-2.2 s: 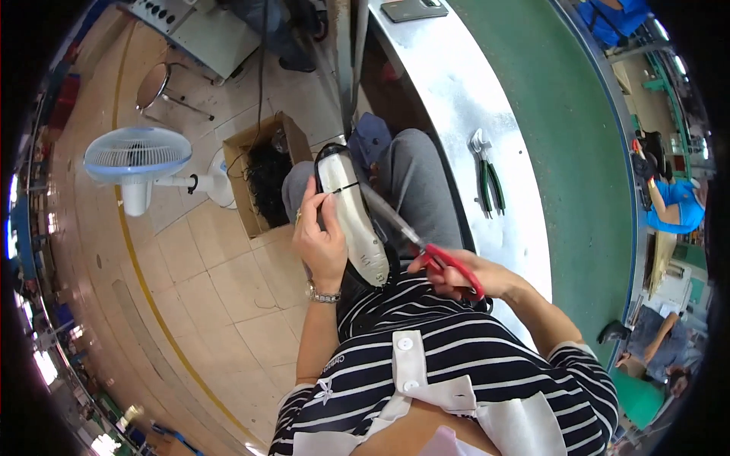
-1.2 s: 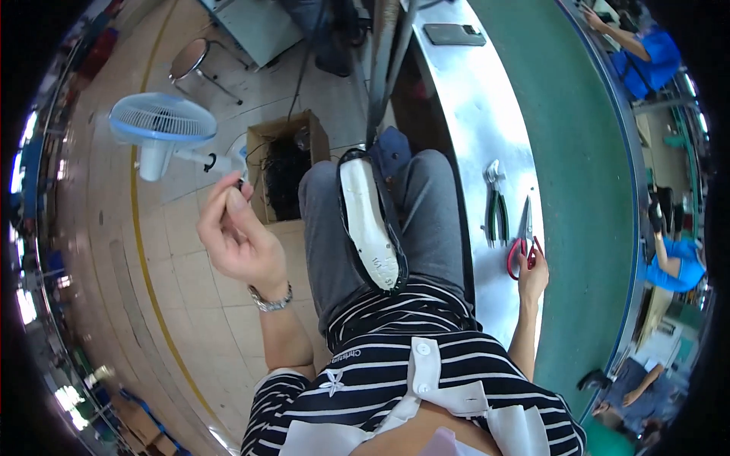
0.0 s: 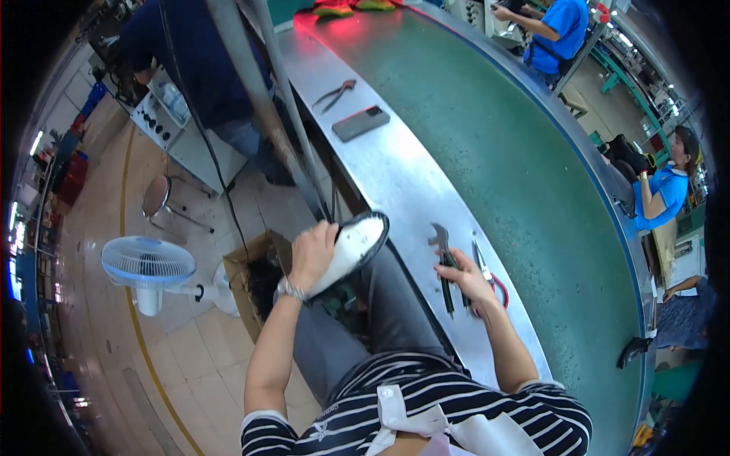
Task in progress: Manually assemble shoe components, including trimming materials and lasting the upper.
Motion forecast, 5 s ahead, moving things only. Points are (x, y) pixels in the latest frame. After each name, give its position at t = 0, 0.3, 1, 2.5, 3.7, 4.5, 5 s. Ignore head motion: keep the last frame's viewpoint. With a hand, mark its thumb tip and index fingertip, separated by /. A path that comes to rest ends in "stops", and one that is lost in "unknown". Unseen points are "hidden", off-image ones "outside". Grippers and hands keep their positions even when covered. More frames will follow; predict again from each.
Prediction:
green-handled lasting pliers: (444, 260) (399, 244) (386, 260) (370, 231) (347, 249) (322, 247) (327, 256)
black boot with white insole: (340, 253) (353, 246) (342, 268) (331, 270) (332, 266) (339, 260) (321, 273)
left hand: (338, 228)/(329, 236) (350, 219)/(342, 214) (368, 281)/(349, 240) (369, 273)/(351, 245) (338, 278)/(332, 254) (327, 288)/(315, 260) (334, 289)/(314, 263)
right hand: (436, 270)/(435, 255) (404, 267)/(395, 233) (389, 279)/(384, 248) (380, 252)/(364, 215) (367, 265)/(343, 225) (349, 283)/(327, 231) (349, 279)/(327, 236)

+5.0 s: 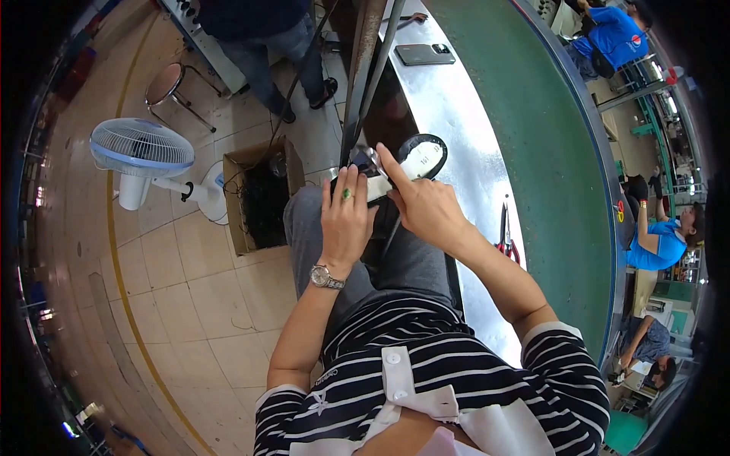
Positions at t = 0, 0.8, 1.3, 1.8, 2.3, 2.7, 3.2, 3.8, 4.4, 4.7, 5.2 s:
green-handled lasting pliers: (379, 166) (413, 132) (386, 247) (370, 261) (379, 264) (348, 200) (352, 220) (350, 241) (380, 259) (366, 267) (352, 266)
black boot with white insole: (386, 179) (386, 183) (343, 239) (358, 241) (360, 238) (358, 243) (357, 244) (358, 244) (361, 239) stops
left hand: (370, 206)/(361, 171) (370, 214)/(331, 160) (323, 251)/(317, 244) (346, 266)/(338, 245) (344, 230)/(339, 208) (351, 233)/(339, 209) (356, 240)/(339, 210) (361, 260)/(337, 214) (332, 254)/(339, 228) (343, 255)/(335, 226) (368, 275)/(341, 231)
right hand: (395, 199)/(390, 144) (420, 155)/(413, 118) (403, 270)/(383, 233) (395, 272)/(356, 244) (403, 280)/(370, 247) (367, 213)/(328, 188) (373, 231)/(335, 202) (374, 255)/(339, 222) (401, 250)/(351, 272) (407, 249)/(346, 257) (383, 262)/(333, 247)

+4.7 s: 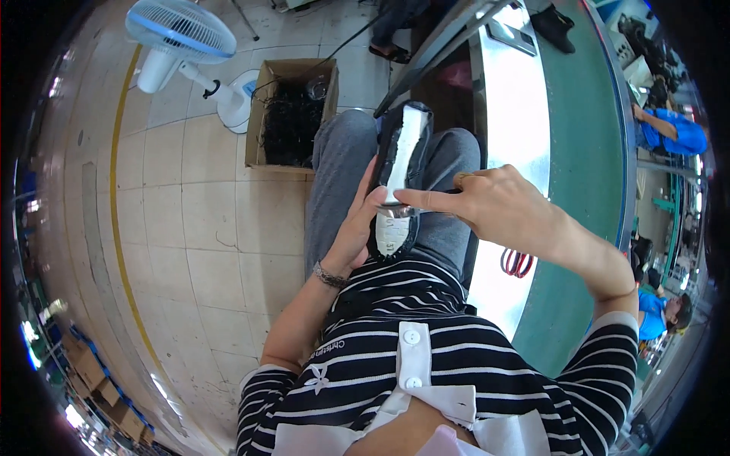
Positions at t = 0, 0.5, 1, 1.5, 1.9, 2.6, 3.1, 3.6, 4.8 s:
green-handled lasting pliers: (411, 210) (393, 205) (387, 248) (399, 225) (399, 225) (379, 172) (442, 165) (494, 217) (491, 219)
black boot with white insole: (400, 182) (403, 182) (398, 181) (401, 178) (400, 177) (396, 184) (396, 182) (480, 165) (571, 265)
left hand: (382, 190)/(377, 159) (400, 220)/(380, 166) (404, 244)/(407, 227) (402, 246)/(405, 230) (396, 237)/(404, 222) (392, 226)/(395, 229) (410, 185)/(388, 150) (472, 230)/(475, 130) (482, 211)/(480, 182)
right hand: (457, 205)/(395, 192) (424, 212)/(382, 177) (409, 256)/(357, 260) (421, 234)/(373, 238) (421, 241)/(369, 236) (428, 192)/(378, 162) (457, 196)/(455, 156) (490, 234)/(513, 212) (564, 253)/(574, 258)

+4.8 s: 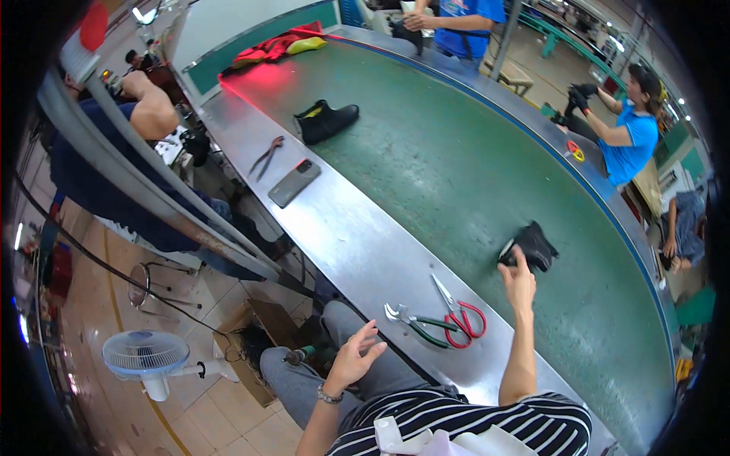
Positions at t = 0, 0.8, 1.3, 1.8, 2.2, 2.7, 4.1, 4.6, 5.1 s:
green-handled lasting pliers: (416, 323) (416, 323) (416, 323) (416, 323) (416, 323) (416, 323) (309, 363) (309, 360) (265, 356)
black boot with white insole: (529, 247) (547, 261) stops
black boot with white insole: (326, 121) (335, 119) (355, 124) (398, 301) (392, 341) (322, 365) (308, 390) stops
left hand: (384, 346)/(373, 321) (387, 336)/(375, 305) (380, 333)/(373, 303) (398, 350)/(370, 284) (402, 381)/(369, 322) (356, 407)/(301, 365) (276, 360)/(273, 346) (273, 355)/(273, 345) (277, 361)/(271, 347)
right hand: (504, 264)/(519, 250) (309, 130)/(317, 111) (352, 116)/(360, 115) (387, 236)/(403, 256) (412, 248)/(390, 208) (381, 300)/(377, 283) (310, 377)/(296, 350) (316, 372)/(292, 348) (284, 366)/(246, 347)

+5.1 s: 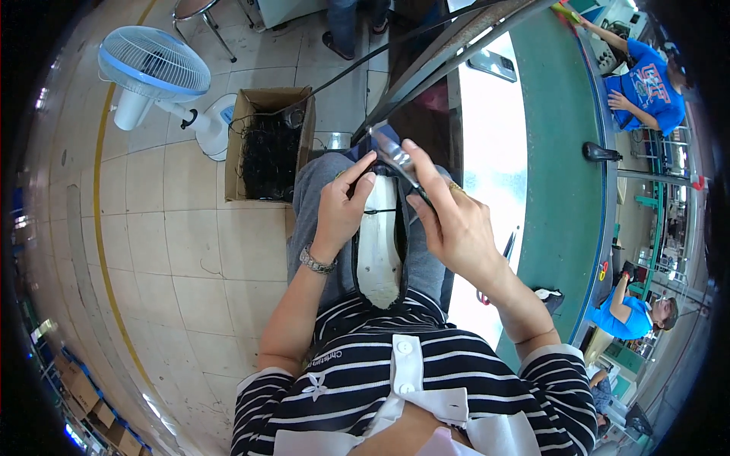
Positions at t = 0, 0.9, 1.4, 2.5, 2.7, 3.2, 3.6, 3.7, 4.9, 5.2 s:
red-handled scissors: (505, 255) (505, 255) (502, 277) (484, 272) (502, 272) stops
green-handled lasting pliers: (405, 171) (480, 204) (481, 223) (481, 223) (481, 223) (481, 214) (485, 238) (487, 240) (474, 195) (477, 191)
black boot with white insole: (380, 237) (380, 239) (382, 241) (387, 248) (387, 248) (399, 249) (450, 188) (443, 180) (429, 194) (426, 195)
short black tie string: (380, 211) (380, 211) (380, 211) (363, 222) (252, 192) hidden hidden hidden hidden hidden
left hand: (371, 178)/(372, 158) (355, 161)/(360, 145) (366, 160)/(371, 147) (345, 213)/(345, 205) (260, 179)/(251, 158) (385, 227)/(389, 191) (460, 165)/(452, 149) (455, 154)/(444, 141) (421, 211)/(446, 178) (428, 208)/(446, 175)
right hand: (417, 200)/(415, 146) (471, 220)/(492, 200) (493, 291)/(497, 287) (471, 273)/(474, 268) (488, 280)/(500, 277) (472, 218)/(493, 211) (493, 234)/(486, 224) (489, 239)/(486, 223) (475, 206)/(482, 171) (478, 201)/(485, 166)

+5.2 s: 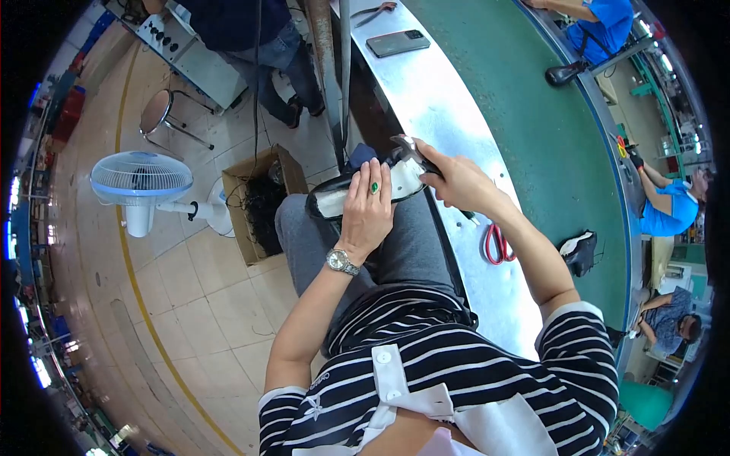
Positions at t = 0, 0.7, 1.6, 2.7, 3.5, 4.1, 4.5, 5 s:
green-handled lasting pliers: (422, 162) (429, 150) (404, 158) (369, 173) (344, 177) (410, 234) (348, 260) (337, 259)
black boot with white insole: (367, 189) (369, 185) (366, 187) (363, 183) (363, 182) (342, 241) (328, 247) (332, 248)
left hand: (388, 199)/(384, 163) (390, 196)/(386, 164) (390, 192)/(385, 167) (361, 195)/(352, 171) (350, 215)/(314, 170) (357, 271)/(322, 243) (317, 271)/(322, 264) (317, 273)/(327, 275)
right hand: (426, 171)/(417, 136) (421, 174)/(418, 130) (414, 185)/(407, 138) (401, 199)/(368, 153) (369, 205)/(347, 155) (416, 249)/(397, 205) (373, 273)/(336, 246) (360, 271)/(331, 248)

